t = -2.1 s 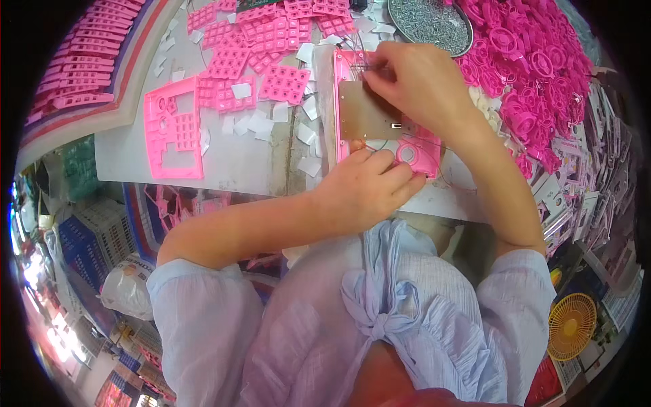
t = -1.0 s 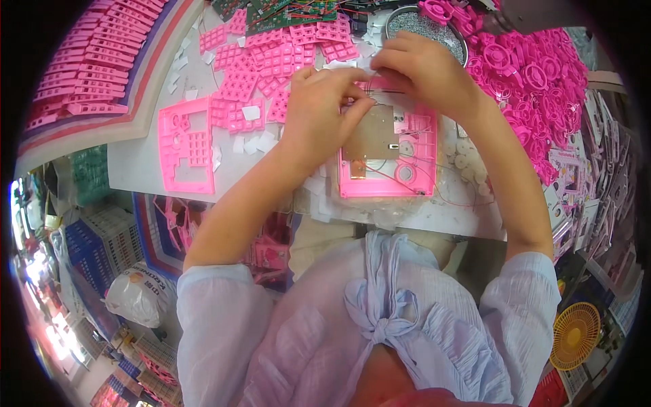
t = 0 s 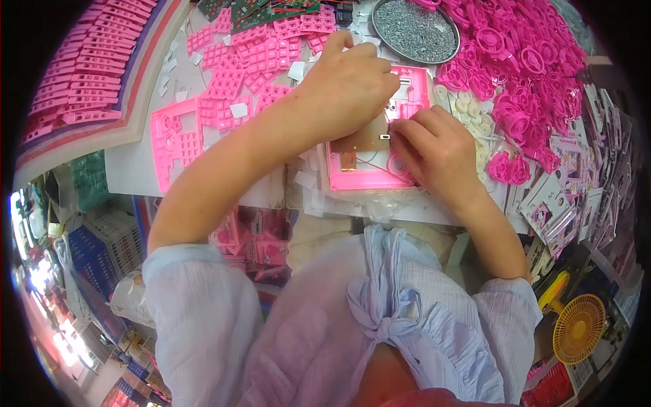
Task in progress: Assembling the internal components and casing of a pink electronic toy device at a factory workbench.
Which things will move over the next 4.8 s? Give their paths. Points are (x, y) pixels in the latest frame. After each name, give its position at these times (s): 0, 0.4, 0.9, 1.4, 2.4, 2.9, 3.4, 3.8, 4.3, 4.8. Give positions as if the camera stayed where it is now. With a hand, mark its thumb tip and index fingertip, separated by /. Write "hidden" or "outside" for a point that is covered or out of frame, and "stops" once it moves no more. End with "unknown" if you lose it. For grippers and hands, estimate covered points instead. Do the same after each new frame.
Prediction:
black and gray plastic mechanism: hidden hidden hidden hidden hidden hidden hidden hidden outside (418, 14)
left hand: (380, 96)/(378, 92) (380, 99)/(375, 98) (384, 108)/(376, 105) (384, 90)/(376, 84) (378, 92)/(375, 86) (344, 41)/(336, 37) (375, 99)/(373, 84) (365, 101)/(361, 93) (358, 112)/(359, 104) (339, 109)/(340, 100)
right hand: (398, 138)/(405, 133) (396, 135)/(403, 129) (401, 132)/(404, 125) (403, 104)/(404, 95) (403, 123)/(394, 106) (416, 120)/(403, 104) (392, 96)/(393, 90) (387, 108)/(380, 88) outside (438, 22)/outside

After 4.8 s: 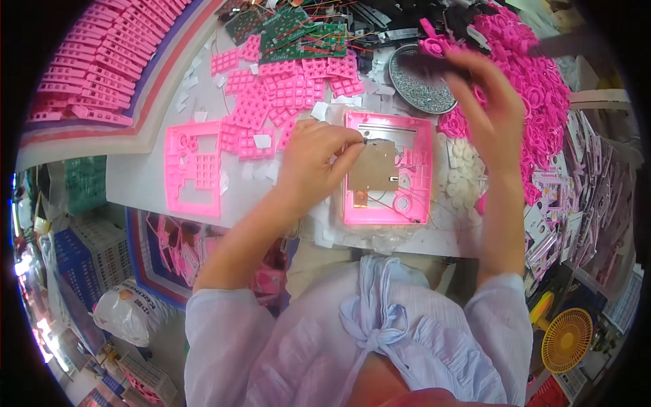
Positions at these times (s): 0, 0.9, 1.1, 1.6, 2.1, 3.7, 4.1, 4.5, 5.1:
black and gray plastic mechanism: (429, 67) (402, 164) (400, 164) (396, 156) (399, 164) stops
gray electric screwdriver: (570, 44) (570, 44) (570, 44) hidden hidden (512, 49) (548, 169) (549, 163) (549, 163)
left hand: (356, 150)/(357, 142) (367, 142)/(367, 137) (364, 140)/(366, 133) (365, 146)/(366, 139) (373, 162)/(375, 154) (422, 86)/(419, 78) (401, 164)/(404, 158) (396, 151)/(394, 128) (378, 166)/(377, 134)
right hand: (450, 81)/(454, 55) (405, 189)/(408, 142) (391, 185)/(388, 143) (408, 166)/(405, 128) (408, 178)/(398, 149) (541, 43)/(521, 6) (543, 189)/(538, 119) (527, 172)/(515, 109) (529, 171)/(520, 112)

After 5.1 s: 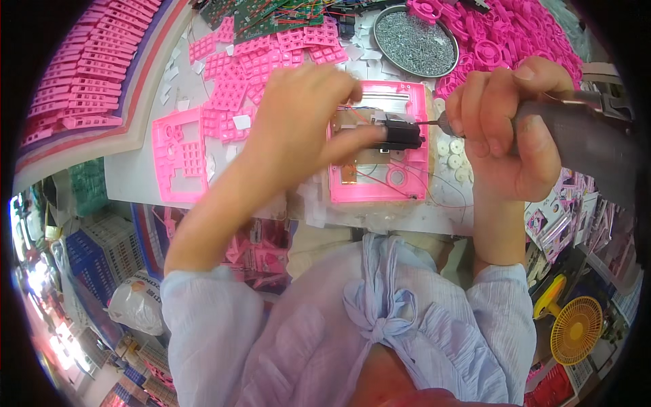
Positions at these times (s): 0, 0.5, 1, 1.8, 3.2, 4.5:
black and gray plastic mechanism: (387, 135) (371, 139) (370, 143) (380, 89) (374, 94) (368, 95)
gray electric screwdriver: (565, 132) (522, 120) (503, 119) hidden hidden (569, 54)
left hand: (364, 139)/(360, 104) (364, 157)/(363, 124) (369, 158)/(368, 127) (361, 137)/(357, 91) (351, 146)/(357, 127) (420, 37)/(406, 29)
right hand: (539, 140)/(520, 58) (416, 117)/(408, 62) (363, 127)/(373, 88) (400, 63)/(399, 74) (396, 109)/(386, 87) (543, 36)/(533, 5)

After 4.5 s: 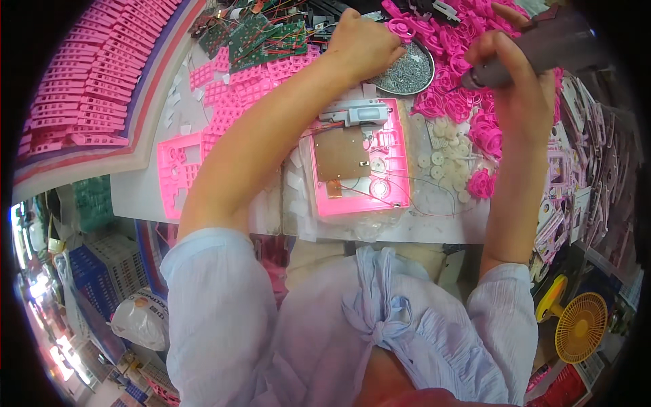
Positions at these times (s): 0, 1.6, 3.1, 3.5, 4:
pink toy panel with brown circuit board: (360, 159) (319, 162) hidden hidden hidden
black and gray plastic mechanism: (356, 115) (277, 131) hidden hidden hidden
gray electric screwdriver: (539, 51) hidden (511, 40) stops
left hand: (402, 56)/(389, 50) (286, 157)/(289, 104) (372, 216)/(380, 181) outside outside
right hand: (507, 38)/(499, 9) (466, 61)/(471, 39) (391, 154)/(396, 144) (430, 168)/(429, 146) (480, 203)/(482, 191)

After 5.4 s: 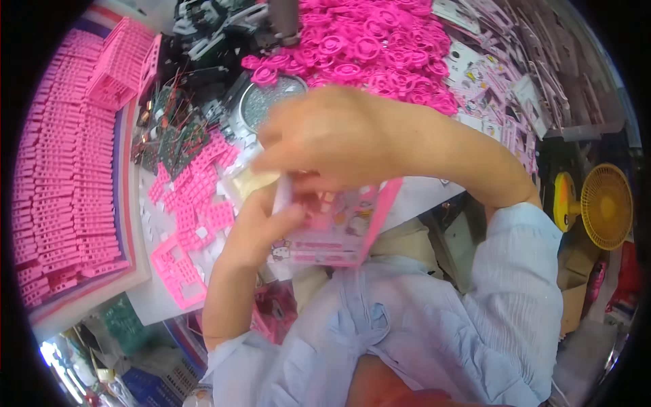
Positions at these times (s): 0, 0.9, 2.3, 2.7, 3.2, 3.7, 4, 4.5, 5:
pink toy panel with empty keypad grid: (341, 216) (273, 193) (254, 184) (252, 187) (256, 172) (245, 165) (289, 203) (285, 193) (280, 196)
Hello Kitty printed card: (323, 224) (273, 212) (254, 200) (252, 202) (254, 188) (253, 183) hidden hidden hidden
left hand: (283, 207)/(305, 194) (276, 228)/(199, 195) (234, 210)/(219, 196) (201, 205)/(216, 193) (215, 212)/(237, 203) (196, 218)/(195, 199) (267, 260)/(267, 235) (309, 239)/(295, 206) (303, 222)/(295, 206)
right hand: (306, 185)/(256, 164) (301, 146)/(281, 148) (304, 214)/(289, 183) (307, 216)/(294, 190) (305, 207)/(295, 180) (309, 168)/(288, 143) (326, 185)/(300, 159) (334, 153)/(322, 133) (342, 176)/(331, 169)

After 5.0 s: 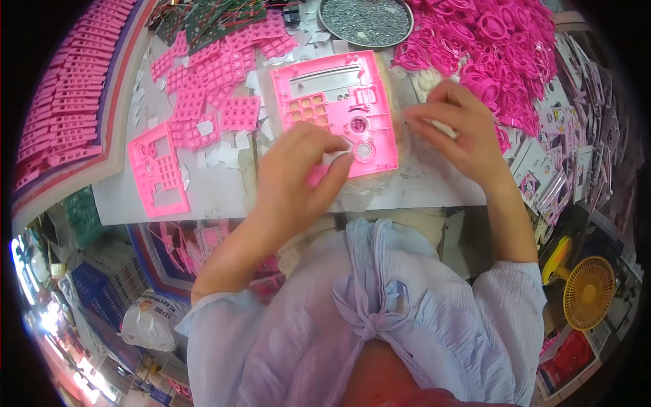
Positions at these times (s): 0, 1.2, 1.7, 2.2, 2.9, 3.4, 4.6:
gray electric screwdriver: outside outside outside outside (552, 158) (540, 161) (544, 46)
left hand: (354, 163)/(352, 139) (338, 157)/(345, 134) (359, 28)/(353, 22) (368, 10)/(358, 11) (361, 165)/(364, 160) (366, 173)/(368, 164) (358, 53)/(353, 47)
right hand: (418, 131)/(413, 118) (370, 118)/(367, 103) (445, 40)/(492, 24) unknown

